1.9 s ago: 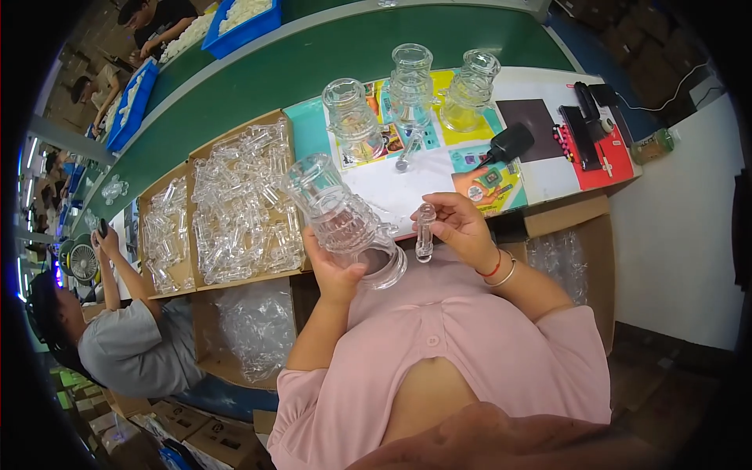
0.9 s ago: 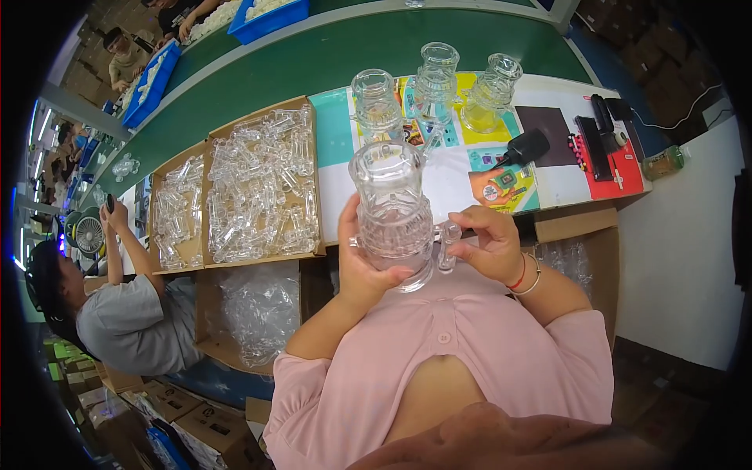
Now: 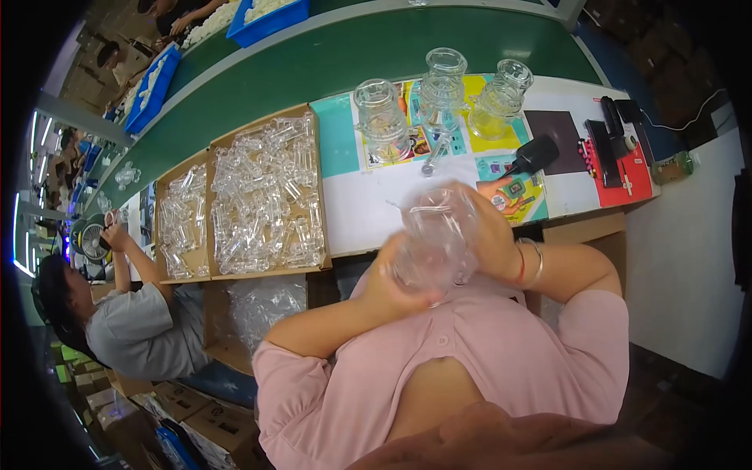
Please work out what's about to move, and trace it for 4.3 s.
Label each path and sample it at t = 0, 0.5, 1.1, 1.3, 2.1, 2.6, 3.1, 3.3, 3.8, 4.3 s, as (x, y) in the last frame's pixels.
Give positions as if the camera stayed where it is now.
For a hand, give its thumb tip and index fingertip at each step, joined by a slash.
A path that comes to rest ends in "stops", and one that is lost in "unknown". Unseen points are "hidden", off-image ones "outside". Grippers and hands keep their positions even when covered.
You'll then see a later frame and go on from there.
clear plastic robot body: (437, 241) (359, 218) (375, 230) (374, 225) (392, 239) (400, 243) (460, 356) (455, 327) (392, 269) (281, 137)
clear plastic toy arm: (433, 217) (420, 191) (387, 258) (371, 264) (363, 278) (368, 279) (360, 279) (356, 278) (348, 278) hidden
clear plastic toy arm: (436, 155) (436, 155) (436, 155) (435, 158) (455, 238) (460, 258) (446, 244) (440, 238) (424, 224) hidden
left hand: (442, 308)/(430, 240) (391, 269)/(363, 202) (351, 243)/(371, 211) (356, 243)/(364, 209) (400, 288)/(382, 223) (405, 293)/(392, 225) (435, 367)/(451, 335) (432, 339)/(440, 288) (392, 280)/(367, 229) (292, 145)/(250, 119)
right hand: (468, 194)/(427, 211) (422, 272)/(428, 227) (437, 191)/(431, 177) (454, 155)/(442, 143) (465, 245)/(442, 207) (471, 273)/(445, 216) (493, 353)/(440, 334) (471, 291)/(426, 272) (441, 232)/(430, 214) (475, 210)/(476, 188)

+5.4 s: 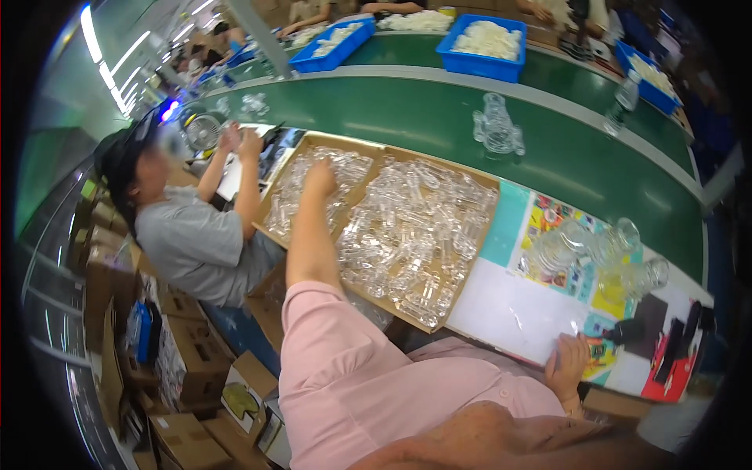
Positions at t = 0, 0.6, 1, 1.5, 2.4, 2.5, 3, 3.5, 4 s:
black glue bottle: (626, 333) (626, 328) (605, 336) (629, 355) (596, 402) (596, 402) (593, 410) (590, 419) (570, 445)
clear plastic toy arm: hidden (356, 171) (512, 307) (537, 327) (548, 356) (548, 356) (550, 361) (542, 363) (535, 372)
left hand: (326, 163)/(324, 153) (340, 182)/(341, 172) (486, 299)/(491, 283) (515, 342)/(519, 315) (517, 376)/(524, 353) (518, 376)/(524, 353) (522, 381)/(530, 359) (517, 376)/(530, 366) (516, 378)/(531, 361)
right hand: (557, 353)/(561, 342) (635, 346)/(644, 321) (607, 350)/(614, 332) (646, 362)/(641, 332) (605, 415)/(621, 375) (604, 415)/(620, 376) (596, 425)/(619, 385) (585, 430)/(620, 396) (541, 453)/(591, 446)

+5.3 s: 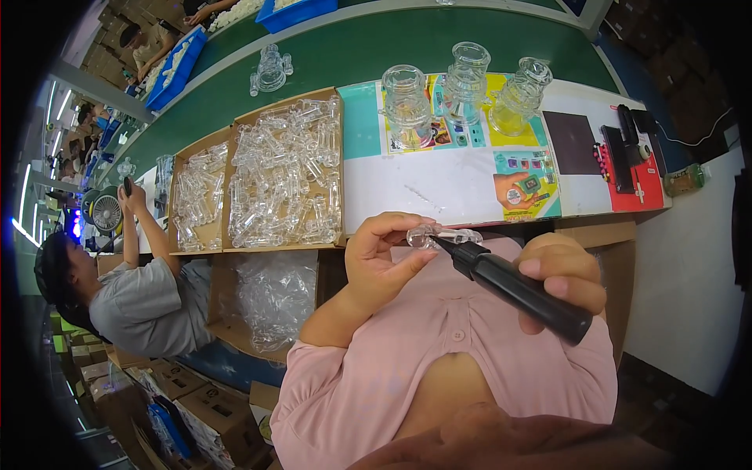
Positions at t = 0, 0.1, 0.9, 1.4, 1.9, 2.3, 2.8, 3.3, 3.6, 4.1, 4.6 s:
black glue bottle: (523, 293) (529, 279) (519, 164) (522, 167) (525, 170) (533, 174) (536, 172) (548, 224) (544, 250) (539, 244) (542, 254)
clear plastic toy arm: (443, 236) (443, 234) (395, 183) (377, 165) stops
clear plastic toy arm: hidden hidden hidden hidden (414, 236) (460, 270) (449, 198) (459, 200) (455, 205) (454, 203) (444, 209)
left hand: (432, 254)/(412, 223) (432, 253)/(413, 222) (393, 159)/(371, 140) (303, 204)/(288, 201) (410, 214)/(406, 197) (444, 285)/(463, 265) (430, 230)/(422, 205) (436, 239)/(425, 217) (437, 244)/(416, 217) (438, 244)/(420, 222) (430, 240)/(424, 220)
right hand: (516, 337)/(554, 284) (519, 326)/(558, 270) (538, 147)/(525, 143) (540, 149)/(523, 148) (546, 151)/(531, 152) (556, 156)/(542, 161) (566, 151)/(540, 155) (575, 245)/(570, 178) (546, 278)/(572, 212) (545, 269)/(565, 203) (543, 278)/(567, 216)

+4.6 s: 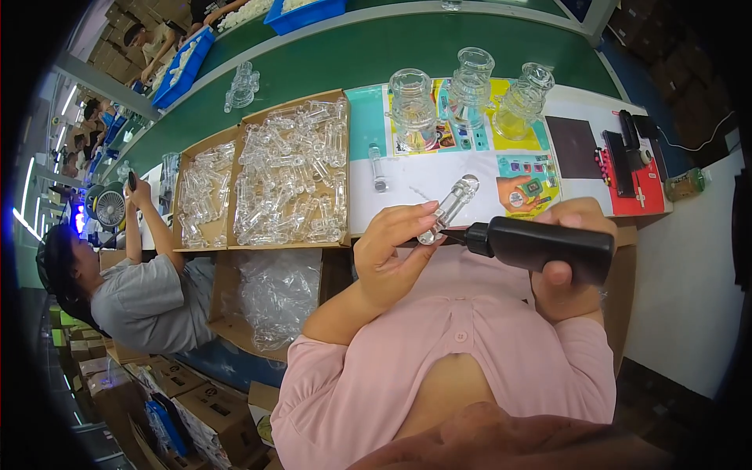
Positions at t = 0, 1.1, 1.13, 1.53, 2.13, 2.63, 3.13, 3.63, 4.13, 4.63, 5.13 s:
black glue bottle: (544, 248) (532, 301) (530, 302) (526, 308) (546, 251) (567, 150) (592, 150) stops
clear plastic robot body: (412, 108) (412, 108) (412, 108) (412, 108) (412, 108) (412, 108) (412, 108) (412, 108) (421, 113) (451, 177) (455, 190)
clear plastic toy arm: (449, 208) (456, 270) (456, 270) (437, 242) (450, 233) (466, 222) (461, 207) (478, 203) (506, 183) (508, 208) (501, 222)
left hand: (435, 238)/(429, 217) (434, 260)/(434, 217) (432, 260)/(432, 217) (435, 261)/(428, 220) (440, 256)/(432, 224) (450, 224)/(441, 194) (453, 188)/(459, 181) (471, 187)/(472, 190) (432, 142)/(394, 105) (470, 240)/(438, 172) (473, 256)/(433, 183)
right hand: (545, 272)/(568, 214) (524, 345)/(572, 299) (520, 346)/(568, 301) (510, 346)/(555, 313) (540, 279)/(587, 217) (579, 170)/(564, 151) (586, 141)/(595, 137) (530, 204)/(534, 166) (523, 166)/(514, 149) (514, 208)/(516, 175) (501, 231)/(509, 199)

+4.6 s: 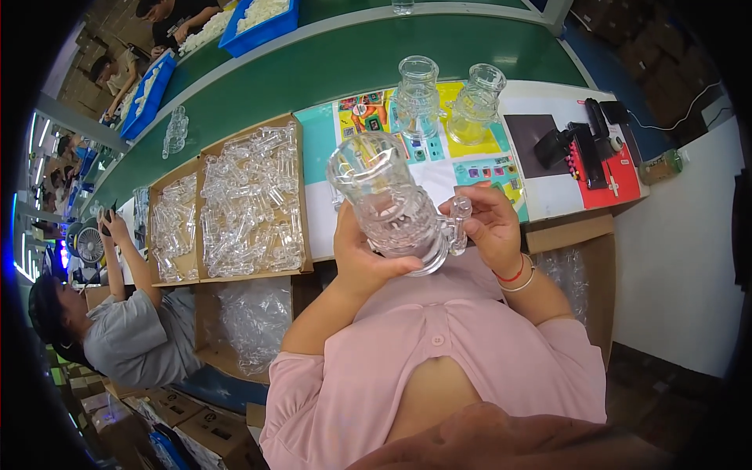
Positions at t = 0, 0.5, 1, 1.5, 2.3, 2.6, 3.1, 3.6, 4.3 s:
clear plastic robot body: (390, 203) (394, 219) (395, 245) (461, 362) (277, 255) (246, 263) (277, 240) (324, 245) (417, 340)
clear plastic toy arm: (335, 189) (335, 189) (335, 189) (335, 189) (335, 189) (335, 189) (367, 201) (399, 238) hidden
clear plastic toy arm: (458, 224) (450, 243) (455, 272) (407, 342) (285, 263) (243, 279) (262, 277) (297, 288) hidden
left hand: (418, 264)/(383, 194) (424, 278)/(376, 209) (392, 303)/(373, 219) (431, 352)/(447, 304) (305, 296)/(273, 237) (264, 298)/(270, 246) (315, 281)/(290, 232) (361, 299)/(326, 233) (395, 341)/(404, 285)
right hand: (465, 224)/(464, 190) (453, 249)/(458, 217) (461, 287)/(464, 237) (506, 334)/(441, 320) (358, 281)/(332, 239) (345, 180)/(323, 169) (382, 205)/(366, 193) (409, 258)/(387, 236) (454, 300)/(388, 285)

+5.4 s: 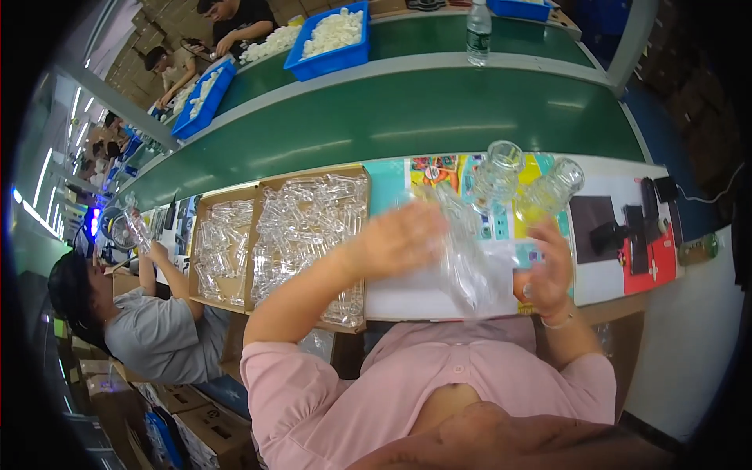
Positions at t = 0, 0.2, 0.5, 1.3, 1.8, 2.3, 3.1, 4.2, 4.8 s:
black glue bottle: (607, 237) (607, 237) (607, 237) (615, 242) (616, 277) (520, 420) outside outside (499, 465)
clear plastic robot body: (462, 253) (386, 97) (366, 106) (330, 136) stops
clear plastic toy arm: hidden (402, 106) (390, 115) (350, 140) stops
clear plastic toy arm: hidden hidden (344, 111) (310, 155) stops
clear plastic toy arm: hidden hidden hidden hidden (240, 238) (432, 298) (462, 316) (460, 326) (454, 337)
left hand: (424, 254)/(441, 241) (398, 122)/(372, 94) (362, 121)/(340, 105) (248, 253)/(241, 246) (240, 236)/(238, 229) (424, 318)/(414, 294) (442, 343)/(432, 331) (438, 347)/(437, 343) (439, 350)/(436, 338)
right hand: (534, 265)/(540, 245) (626, 265)/(643, 251) (632, 244)/(649, 239) (605, 232)/(613, 225) (600, 255)/(612, 238) (559, 316)/(577, 262) (539, 369)/(552, 324) (531, 374)/(551, 337) (495, 419)/(529, 415)

